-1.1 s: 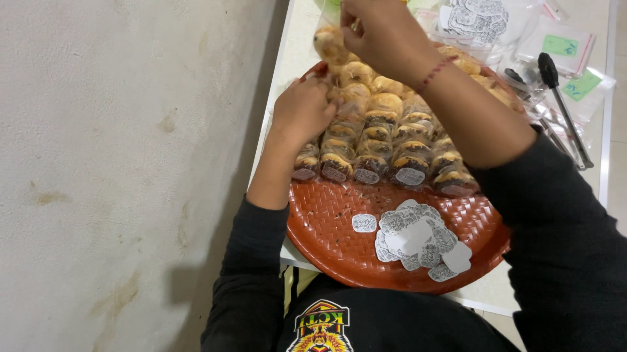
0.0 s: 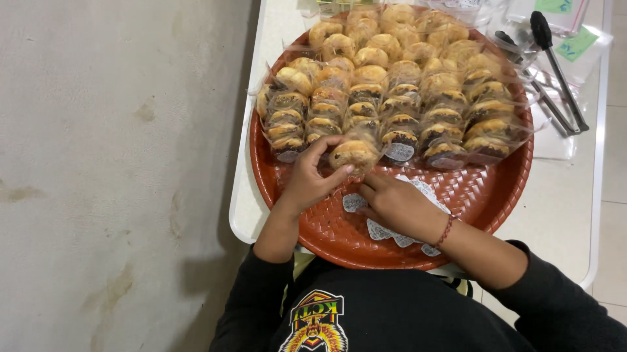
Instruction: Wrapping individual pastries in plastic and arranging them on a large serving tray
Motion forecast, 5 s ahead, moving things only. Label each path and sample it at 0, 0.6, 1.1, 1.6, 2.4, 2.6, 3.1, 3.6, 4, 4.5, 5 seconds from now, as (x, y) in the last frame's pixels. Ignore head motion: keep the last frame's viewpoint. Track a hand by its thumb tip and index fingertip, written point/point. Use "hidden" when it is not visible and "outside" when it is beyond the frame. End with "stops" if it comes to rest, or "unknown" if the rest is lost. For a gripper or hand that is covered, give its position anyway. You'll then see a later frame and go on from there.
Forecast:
small doughnut in a clear plastic bag: (354, 156) (352, 167) (360, 175) (364, 177) (365, 172) (364, 169) (363, 167) (364, 167) (365, 167) (367, 166) (375, 168)
white printed paper label: (355, 202) (377, 184) (400, 166) (395, 171) (383, 168) (381, 163) (378, 165) (373, 169) (369, 171) (369, 175) (374, 178)
left hand: (353, 171)/(347, 143) (348, 174)/(352, 150) (353, 182)/(351, 149) (358, 180)/(359, 152) (359, 183)/(357, 153) (358, 178)/(355, 147) (359, 177)/(354, 147) (359, 177)/(354, 147) (359, 177)/(355, 147) (361, 179)/(354, 146) (367, 178)/(360, 146)
right hand: (365, 212)/(362, 193) (390, 193)/(383, 184) (404, 169)/(396, 159) (407, 173)/(410, 156) (406, 160)/(398, 159) (420, 145)/(396, 156) (416, 148)/(392, 158) (412, 154)/(389, 161) (405, 164)/(385, 165) (388, 188)/(393, 131) (383, 178)/(378, 146)

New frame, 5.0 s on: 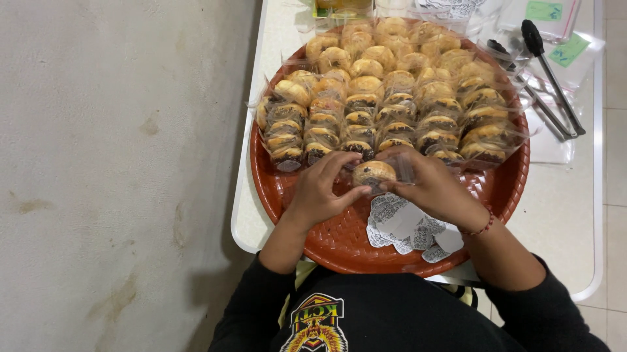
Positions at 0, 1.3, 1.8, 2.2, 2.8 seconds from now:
small doughnut in a clear plastic bag: (374, 176) (300, 61) (297, 65) (300, 69) (302, 72)
left hand: (367, 186)/(359, 155) (338, 170)/(332, 174) stops
right hand: (383, 186)/(377, 155) (315, 39)/(312, 48) (301, 53)/(303, 58) (317, 52)/(313, 60) (310, 50)/(317, 58)

